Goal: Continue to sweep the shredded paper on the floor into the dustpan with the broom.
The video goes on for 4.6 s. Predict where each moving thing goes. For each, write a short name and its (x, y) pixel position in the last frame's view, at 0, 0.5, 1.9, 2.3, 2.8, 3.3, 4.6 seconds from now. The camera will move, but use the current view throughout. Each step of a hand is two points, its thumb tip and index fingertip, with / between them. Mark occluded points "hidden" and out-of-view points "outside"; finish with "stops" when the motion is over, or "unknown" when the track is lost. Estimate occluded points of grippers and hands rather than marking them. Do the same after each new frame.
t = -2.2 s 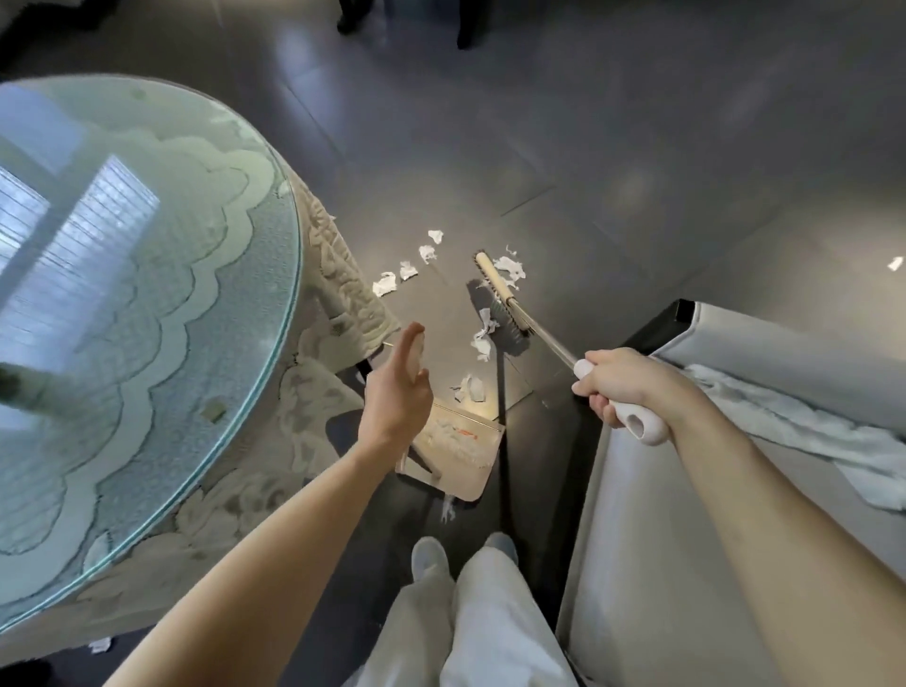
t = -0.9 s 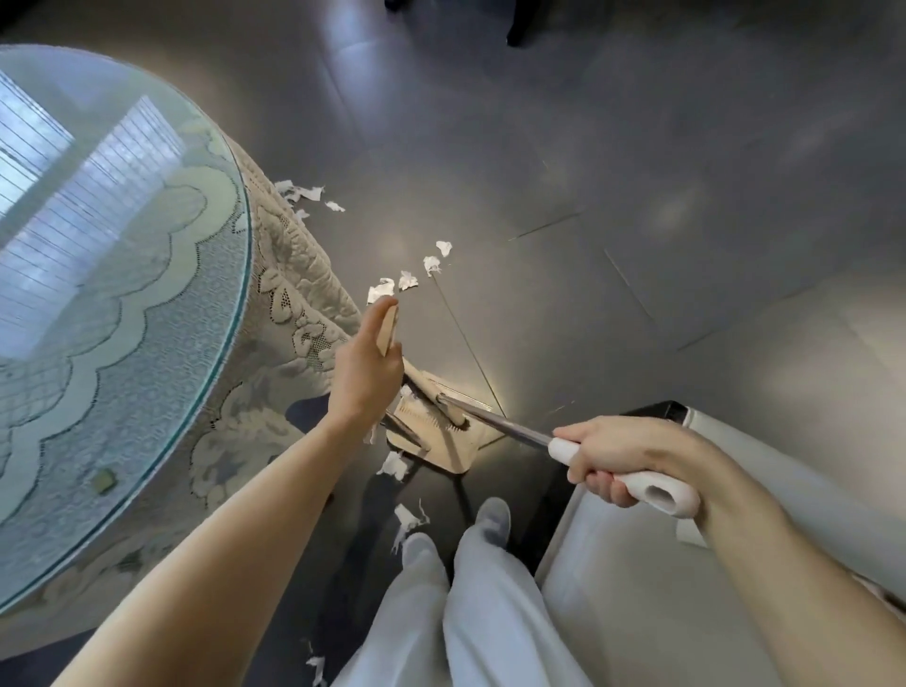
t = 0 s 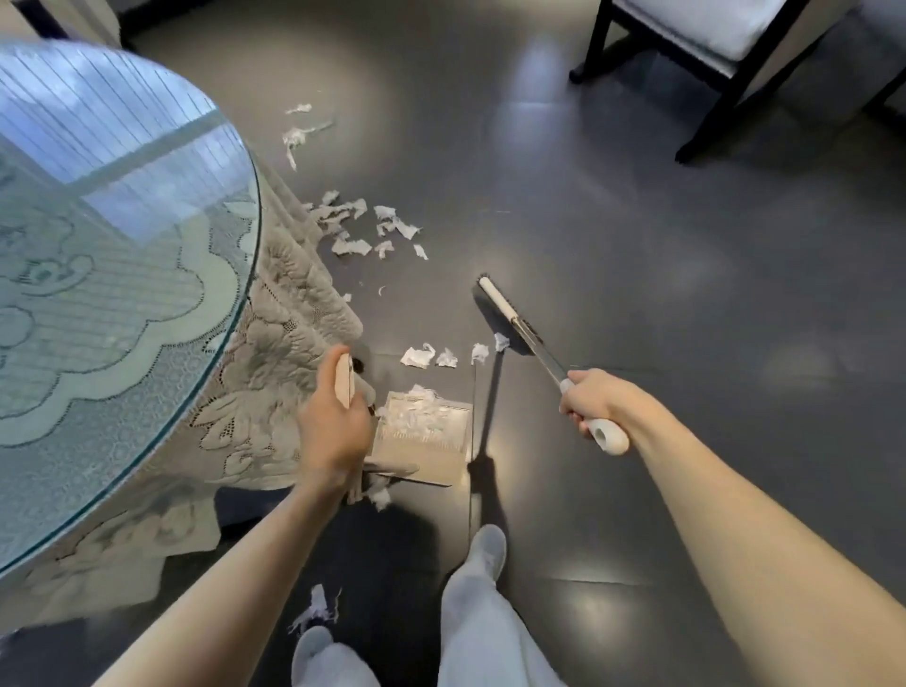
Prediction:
broom with metal shaft and white grip: (538, 350) (498, 353) (432, 56) (455, 76) (436, 8) (350, 15) (467, 5)
beige long-handled dustpan: (416, 442) (448, 389) (438, 126) (444, 76) (444, 59) (421, 33) (478, 76)
bunch of white shredded paper: (422, 416) (440, 370) (429, 128) (427, 81) (422, 59) (402, 22) (451, 80)
left hand: (354, 390)/(351, 346) (380, 323)/(377, 280) (397, 107)/(375, 78) (403, 70)/(382, 45) (411, 60)/(390, 32) (395, 60)/(365, 28) (432, 86)/(410, 62)
right hand: (570, 406)/(558, 393) (544, 387)/(527, 397) (477, 66)/(464, 77) (509, 75)/(488, 86) outside/(464, 14) (397, 17)/(384, 28) outside

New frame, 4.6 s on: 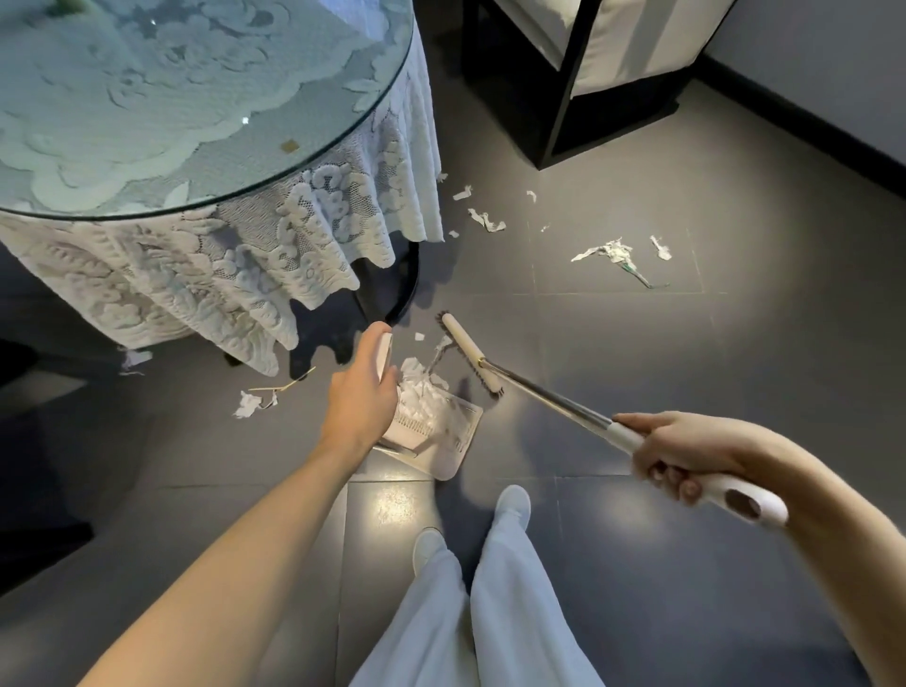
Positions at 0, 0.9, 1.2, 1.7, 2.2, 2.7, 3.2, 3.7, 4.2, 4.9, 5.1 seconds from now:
broom with metal shaft and white grip: (559, 404) (604, 346) (728, 240) (801, 148) (741, 149) (739, 111) outside outside outside outside outside
beige long-handled dustpan: (426, 432) (489, 337) (606, 238) (688, 174) (685, 142) (684, 100) outside outside outside outside outside
bunch of white shredded paper: (422, 394) (489, 304) (603, 210) (692, 157) (691, 129) (690, 85) outside outside outside outside outside
left hand: (387, 366)/(391, 330) (455, 275)/(458, 239) (568, 181)/(571, 152) (660, 118)/(666, 92) (660, 75)/(666, 52) (650, 42)/(657, 12) outside outside outside outside outside
right hand: (640, 469)/(597, 424) (669, 403)/(637, 374) (773, 293)/(748, 266) (839, 191)/(808, 194) (772, 185)/(748, 189) (776, 138)/(750, 140) outside outside outside outside outside

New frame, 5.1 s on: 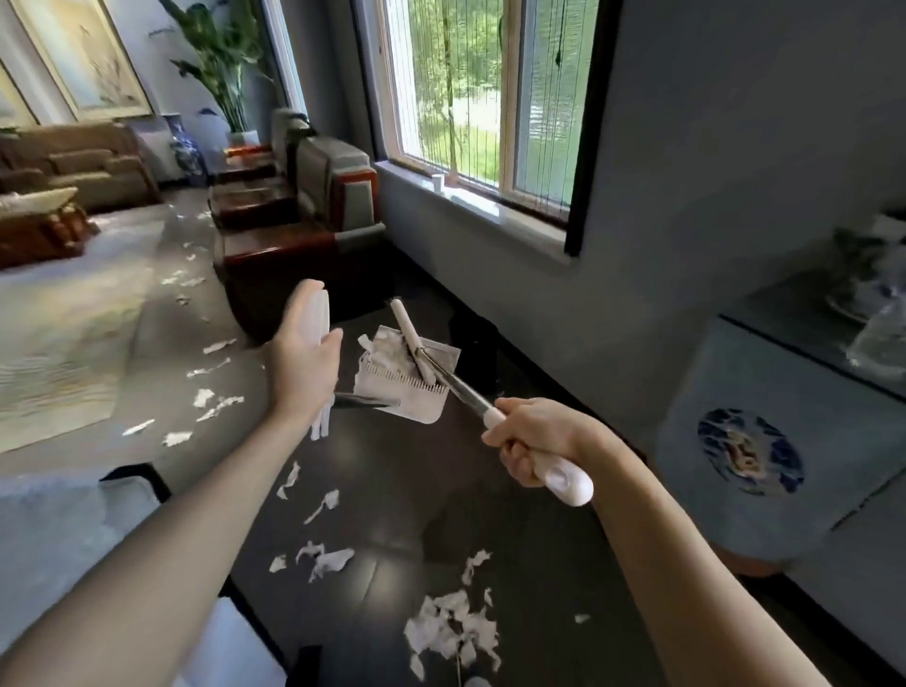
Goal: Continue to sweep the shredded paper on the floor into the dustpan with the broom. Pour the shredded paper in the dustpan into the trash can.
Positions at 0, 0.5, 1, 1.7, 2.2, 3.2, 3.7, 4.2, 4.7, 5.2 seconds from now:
broom with metal shaft and white grip: (462, 390) (391, 261) (382, 243) (357, 239) (360, 246) (348, 266) (351, 270) (349, 276) (355, 279) (358, 284)
beige long-handled dustpan: (401, 380) (359, 251) (366, 230) (348, 201) (356, 218) (373, 235) (378, 239) (381, 221) (366, 221) (331, 260)
bunch of white shredded paper: (392, 356) (386, 273) (410, 265) (421, 256) (431, 276) (430, 294) (430, 300) (432, 293) (436, 302) (436, 302)
left hand: (333, 332)/(318, 282) (336, 221)/(331, 191) (363, 214)/(367, 194) (341, 217)/(362, 222) (343, 249)/(368, 238) (327, 289)/(353, 279) (324, 303)/(350, 294) (329, 289)/(352, 276) (344, 258)/(367, 250) (365, 220)/(382, 195)
right hand: (487, 440)/(477, 422) (399, 285)/(401, 278) (378, 259)/(391, 252) (340, 253)/(356, 252) (334, 261)/(362, 265) (320, 280)/(349, 286) (320, 285)/(350, 291) (320, 289)/(348, 296) (327, 291)/(355, 299) (326, 296)/(356, 305)

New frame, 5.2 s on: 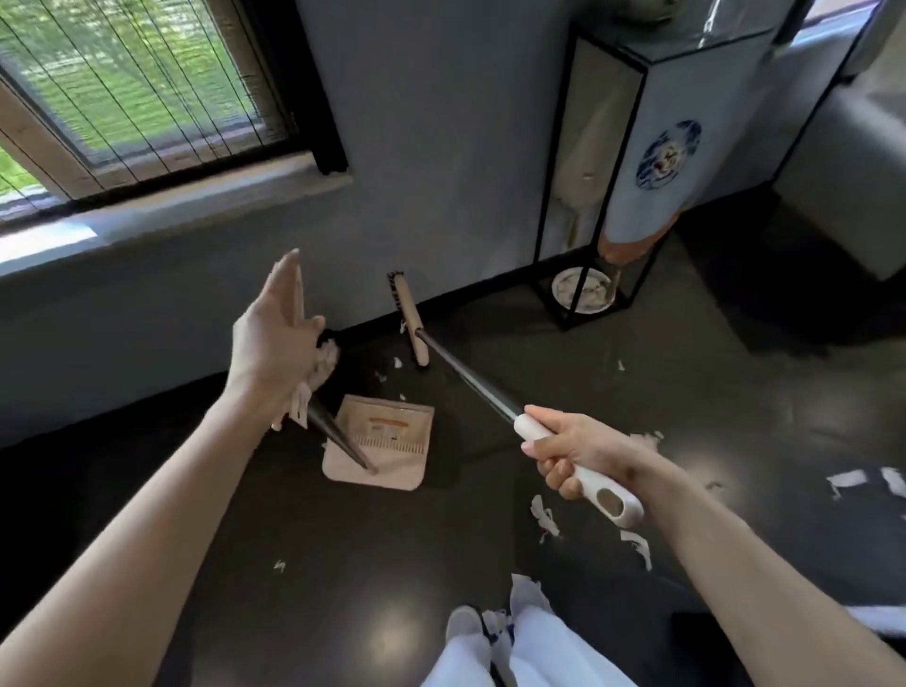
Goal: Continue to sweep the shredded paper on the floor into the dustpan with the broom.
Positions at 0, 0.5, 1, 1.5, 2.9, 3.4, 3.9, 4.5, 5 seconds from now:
broom with metal shaft and white grip: (481, 388) (638, 437) outside outside outside outside outside outside outside
beige long-handled dustpan: (375, 443) (578, 468) (874, 347) outside outside outside outside outside outside
left hand: (316, 319)/(286, 242) (566, 370)/(573, 314) outside outside outside outside outside outside outside
right hand: (523, 450)/(522, 404) (669, 502)/(664, 466) outside outside outside outside outside outside outside

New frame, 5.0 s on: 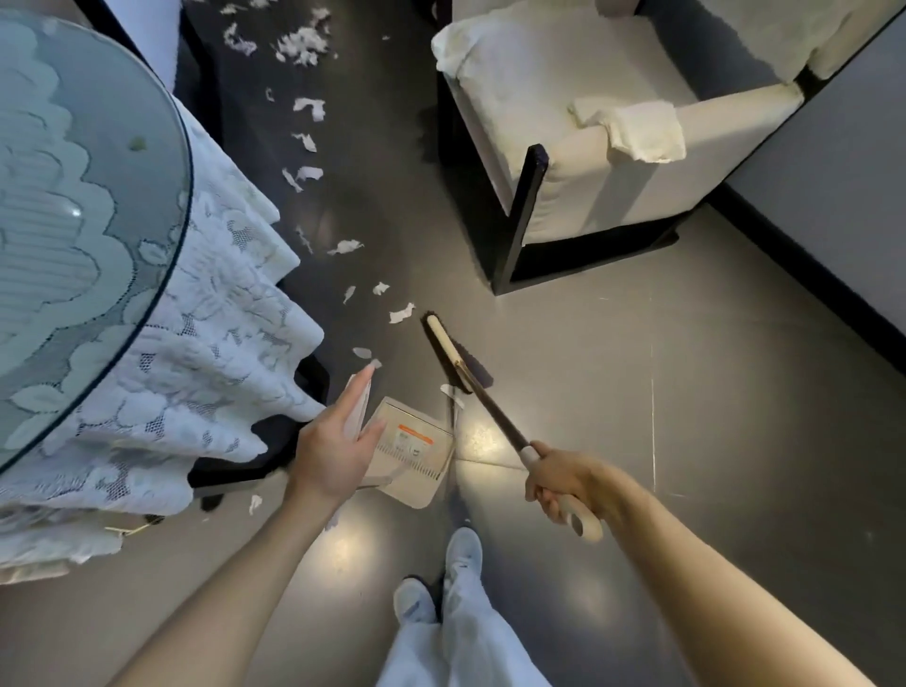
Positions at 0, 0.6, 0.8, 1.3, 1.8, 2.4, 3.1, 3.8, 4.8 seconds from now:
broom with metal shaft and white grip: (498, 418) (481, 291) (455, 254) (501, 300) (543, 334) (522, 496) (434, 464) (571, 651) outside
beige long-handled dustpan: (403, 453) (412, 436) (438, 388) (453, 363) (456, 437) (450, 537) (394, 562) outside outside
small white paper scraps: (388, 316) (388, 316) (388, 316) (446, 329) (477, 396) hidden hidden hidden hidden
left hand: (382, 421)/(368, 363) (376, 445)/(353, 391) (393, 422)/(361, 377) (385, 377)/(347, 349) (388, 412)/(348, 383) (392, 490)/(355, 461) (299, 544)/(254, 524) outside/(277, 682) outside
right hand: (529, 489)/(517, 455) (519, 334)/(508, 324) (498, 282)/(485, 278) (572, 297)/(532, 302) (628, 344)/(579, 327) (595, 528)/(564, 507) (475, 498)/(462, 488) outside/(601, 649) outside

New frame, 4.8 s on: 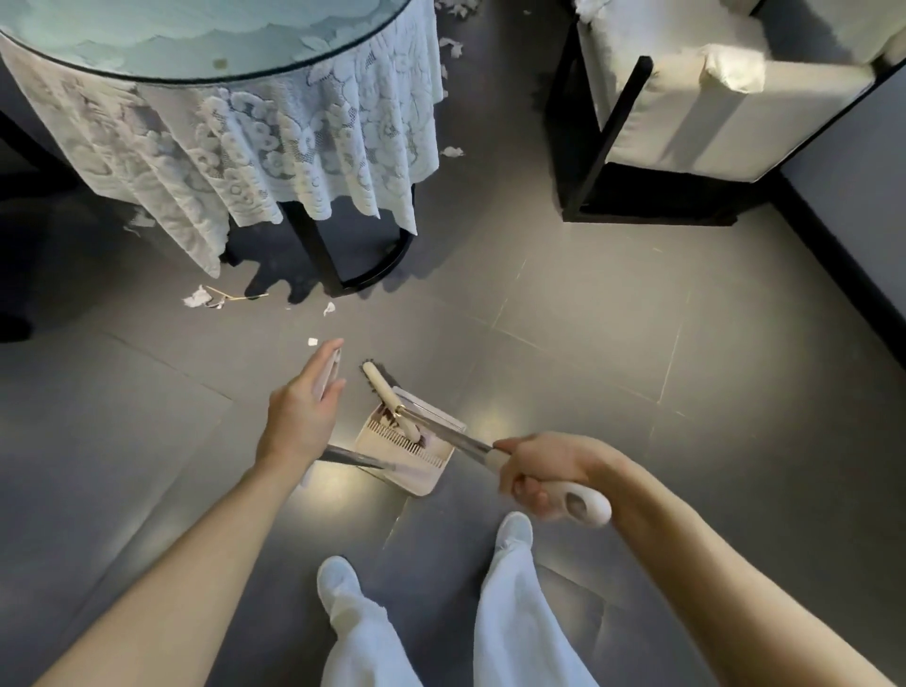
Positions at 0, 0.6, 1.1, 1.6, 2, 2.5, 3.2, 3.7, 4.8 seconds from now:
broom with metal shaft and white grip: (460, 441) (252, 289) (255, 291) (175, 232) (82, 210) (58, 237) (72, 250) (48, 343) (50, 555)
beige long-handled dustpan: (405, 446) (184, 378) (180, 303) (127, 298) outside outside outside outside outside
white paper scrap with thin stem: (208, 297) (208, 297) (208, 297) (208, 297) (208, 297) outside hidden hidden hidden
left hand: (342, 379)/(341, 343) (120, 341)/(113, 306) (109, 260)/(95, 224) (21, 264)/outside outside outside outside outside outside/(9, 387)
right hand: (510, 486)/(489, 476) (286, 331)/(291, 328) (305, 329)/(293, 323) (231, 263)/(213, 251) (139, 251)/(124, 240) (92, 268)/(98, 265) (104, 278)/(110, 257) (72, 380)/(80, 366) (45, 648)/(66, 587)

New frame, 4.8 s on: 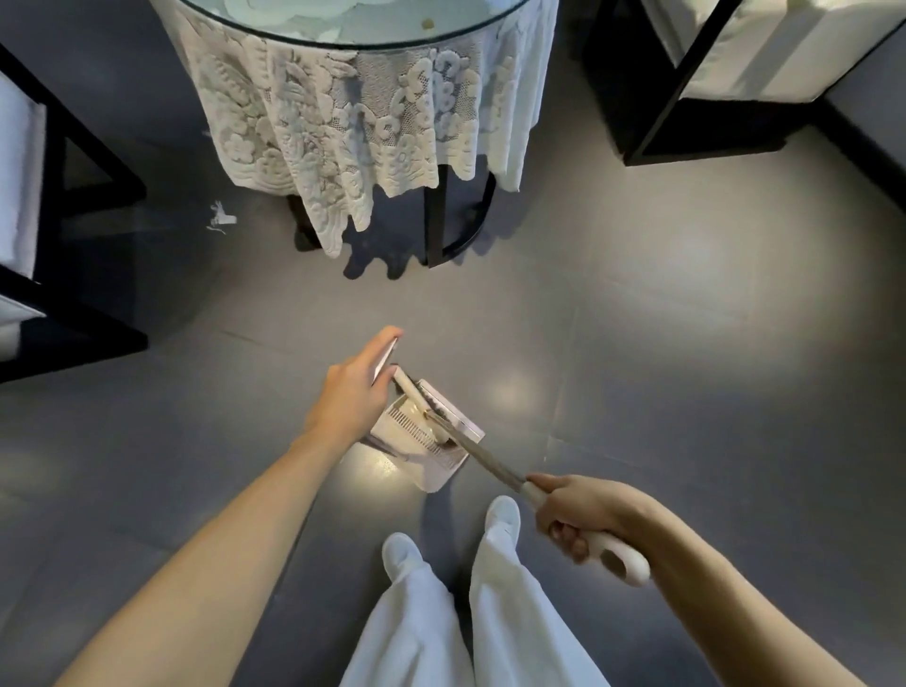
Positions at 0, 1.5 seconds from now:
broom with metal shaft and white grip: (490, 462) (105, 72)
beige long-handled dustpan: (423, 439) (58, 145)
left hand: (389, 365)/(400, 330) outside
right hand: (545, 524)/(511, 486) (148, 95)/(135, 84)

